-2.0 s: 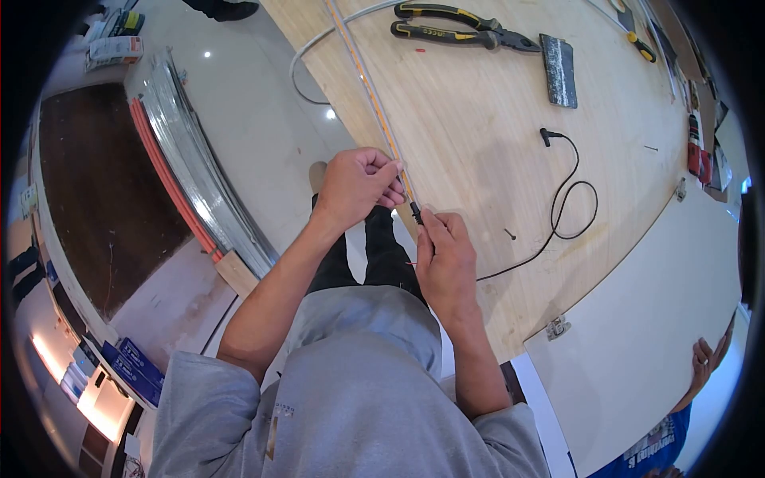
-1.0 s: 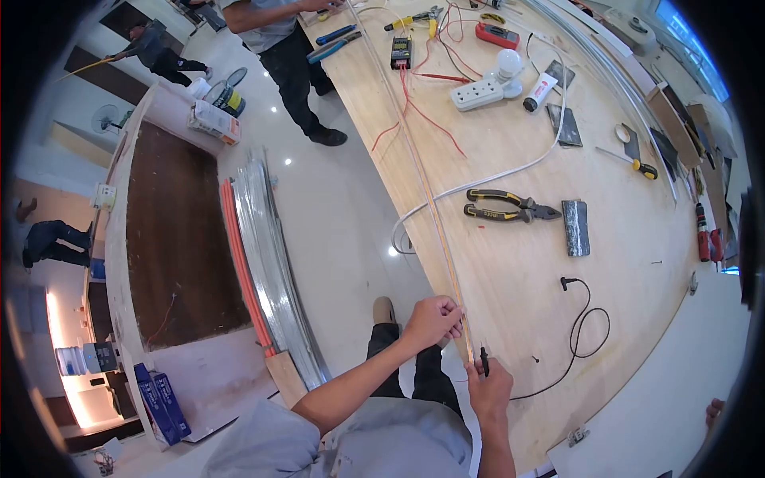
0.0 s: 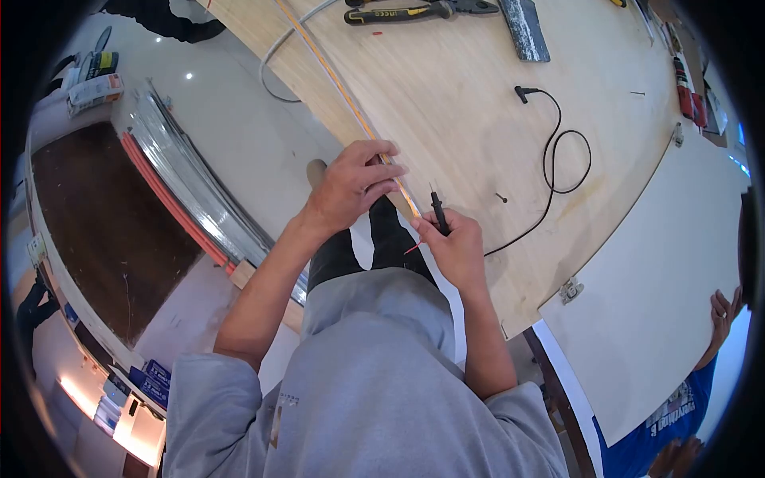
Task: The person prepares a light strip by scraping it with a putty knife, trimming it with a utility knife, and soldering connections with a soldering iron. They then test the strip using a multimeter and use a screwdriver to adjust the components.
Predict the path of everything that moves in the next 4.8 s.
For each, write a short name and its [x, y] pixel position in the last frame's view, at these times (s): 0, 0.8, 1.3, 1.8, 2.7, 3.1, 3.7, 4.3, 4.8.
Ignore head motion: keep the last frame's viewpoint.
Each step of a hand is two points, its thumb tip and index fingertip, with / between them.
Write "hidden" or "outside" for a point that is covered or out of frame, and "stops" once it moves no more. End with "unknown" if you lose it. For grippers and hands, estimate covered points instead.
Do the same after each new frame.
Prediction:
black multimeter probe with lead: [440, 215] [439, 215] [422, 214] [416, 220] [400, 227] [425, 206] [401, 194] stops
left hand: [393, 190]/[403, 168] [389, 192]/[401, 168] [382, 175]/[386, 159] [376, 172]/[381, 161] stops
right hand: [415, 220]/[422, 226] [414, 220]/[423, 228] [415, 218]/[422, 211] [412, 224]/[420, 219] [412, 234]/[399, 203] [417, 216]/[426, 188] [403, 213]/[408, 188] stops

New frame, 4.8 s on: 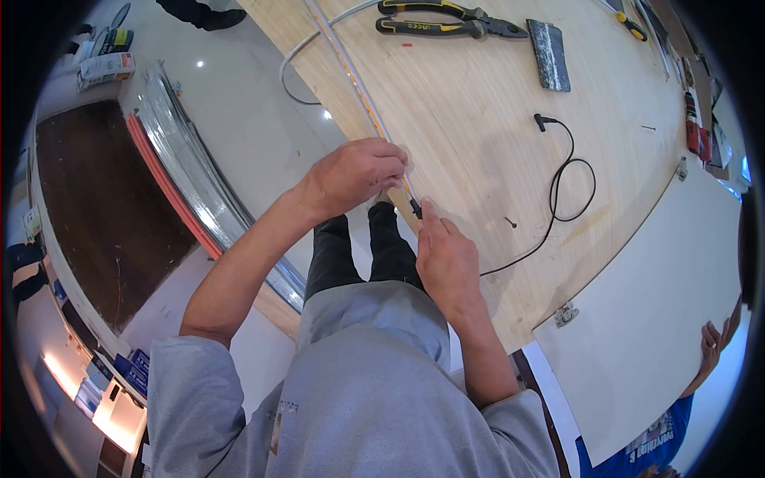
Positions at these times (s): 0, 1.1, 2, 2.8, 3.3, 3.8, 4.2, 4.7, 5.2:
long LED strip in aluminium channel: [362, 91] [363, 96] [370, 105] [373, 110] [371, 106] [368, 105] [363, 102] [369, 112] [368, 116]
black multimeter probe with lead: [417, 210] [444, 230] [448, 233] [451, 243] [435, 248] [420, 259] [420, 250] [446, 257] [468, 246]
right hand: [419, 230]/[426, 201] [432, 234]/[443, 212] [435, 237]/[448, 250] [430, 249]/[447, 257] [429, 249]/[437, 246] [436, 258]/[436, 243] [429, 262]/[433, 246] [440, 267]/[430, 246] [468, 240]/[459, 210]

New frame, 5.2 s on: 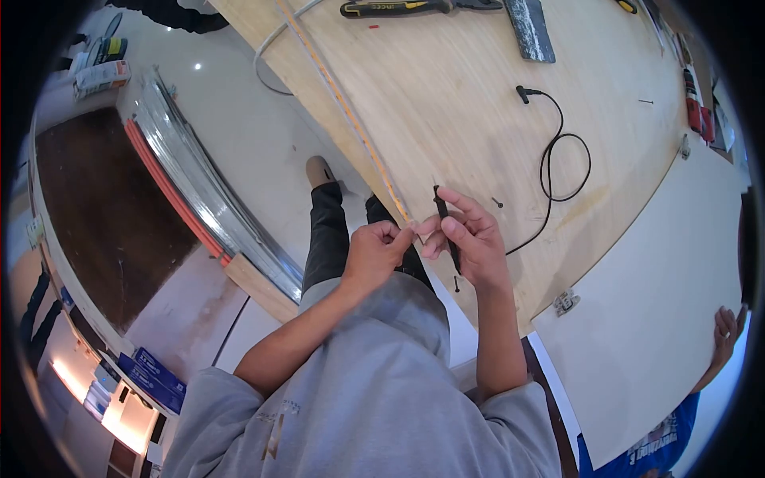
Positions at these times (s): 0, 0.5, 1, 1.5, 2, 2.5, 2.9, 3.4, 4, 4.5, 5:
long LED strip in aluminium channel: [342, 102] [334, 105] [337, 117] [342, 112] [339, 112] [342, 112] [341, 112] [343, 115] [346, 120] [331, 97] [293, 8]
black multimeter probe with lead: [447, 227] [441, 206] [419, 149] [414, 136] [405, 137] [400, 138] [412, 135] [417, 137] [429, 148] [442, 184] [484, 137]
left hand: [414, 228]/[404, 250] [408, 229]/[395, 240] [400, 235]/[406, 243] [408, 219]/[407, 248] [406, 220]/[402, 248] [408, 219]/[399, 246] [408, 220]/[399, 247] [407, 224]/[417, 235] [398, 219]/[416, 237] [404, 225]/[415, 249] [429, 239]/[420, 258]
right hand: [446, 221]/[436, 189] [443, 202]/[428, 170] [384, 159]/[382, 160] [377, 157]/[382, 154] [369, 163]/[379, 157] [368, 165]/[377, 156] [376, 159]/[382, 158] [381, 155]/[385, 155] [388, 170]/[394, 167] [409, 195]/[411, 197] [496, 126]/[475, 102]

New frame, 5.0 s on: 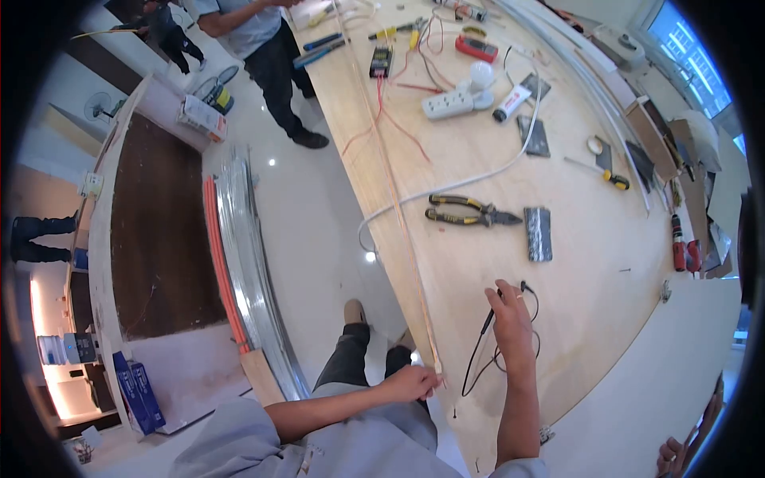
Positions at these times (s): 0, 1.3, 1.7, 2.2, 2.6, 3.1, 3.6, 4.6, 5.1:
long LED strip in aluminium channel: [393, 191] [377, 161] stops
black multimeter probe with lead: [491, 314] [480, 294] stops
small yellow and black screwdriver: [610, 177] [610, 177] [610, 177] [389, 108] [390, 22] stops
left hand: [442, 378]/[432, 391] [362, 180]/[356, 185] [362, 176]/[360, 183] [381, 82]/[394, 71] [381, 15]/[385, 11] outside outside unknown
right hand: [500, 308]/[490, 292] [552, 166]/[550, 169] [578, 160]/[575, 152] [445, 27]/[451, 32] [367, 74]/[371, 75] [332, 45]/[334, 48] [325, 42]/[325, 45] unknown

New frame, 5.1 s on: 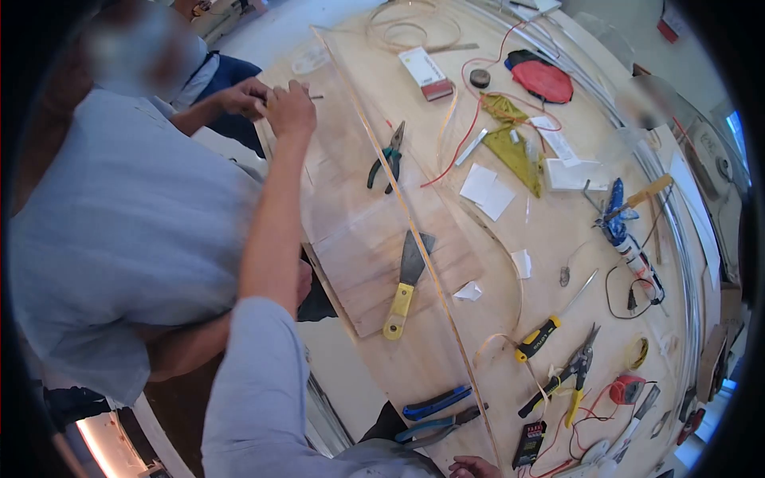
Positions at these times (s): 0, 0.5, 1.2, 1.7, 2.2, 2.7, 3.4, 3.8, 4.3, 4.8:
long LED strip in aluminium channel: [433, 272] [433, 272] [433, 272] outside outside stops
large grey and yellow flathead screwdriver: [293, 99] [533, 432] outside outside outside outside outside outside outside outside
left hand: [303, 90]/[293, 90] [485, 469]/[525, 429] outside outside stops
right hand: [457, 473]/[455, 460] outside outside outside outside outside outside outside stops

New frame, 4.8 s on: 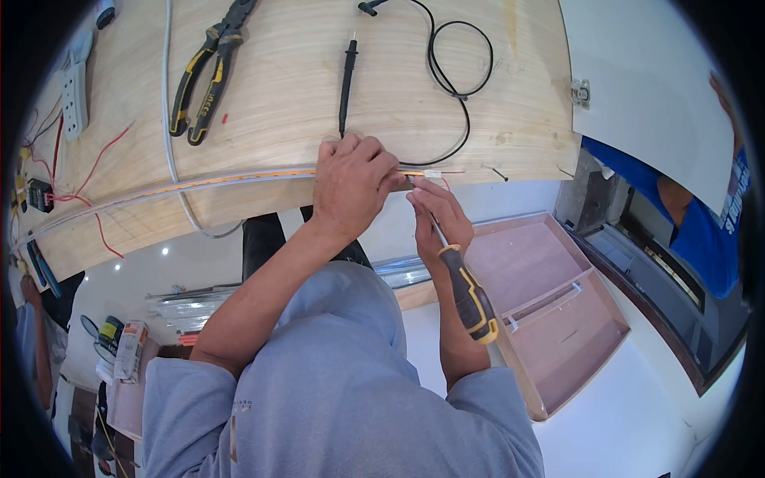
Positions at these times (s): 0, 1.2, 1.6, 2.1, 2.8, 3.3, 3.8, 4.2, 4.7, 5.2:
long LED strip in aluminium channel: [221, 178] [238, 178] [242, 178] [161, 188] [400, 174] [81, 207] [88, 211] [83, 220] [394, 169] [83, 216]
large grey and yellow flathead screwdriver: [452, 257] [494, 248] [498, 238] [490, 245] [468, 263] [454, 272] [450, 258] [448, 260] [456, 252] [464, 259]
left hand: [399, 178]/[392, 170] [394, 194]/[408, 173] [393, 186]/[409, 177] [425, 172]/[424, 166] [423, 182]/[427, 172] [427, 175]/[432, 174] [432, 189]/[437, 182] [423, 180]/[431, 166] [426, 166]/[430, 161] [431, 168]/[431, 167]
right hand: [413, 196]/[417, 190] [438, 197]/[445, 191] [438, 194]/[444, 187] [436, 198]/[443, 191] [422, 206]/[430, 198] [416, 213]/[421, 203] [413, 208]/[416, 201] [412, 207]/[412, 200] [423, 203]/[418, 193] [431, 201]/[429, 191]

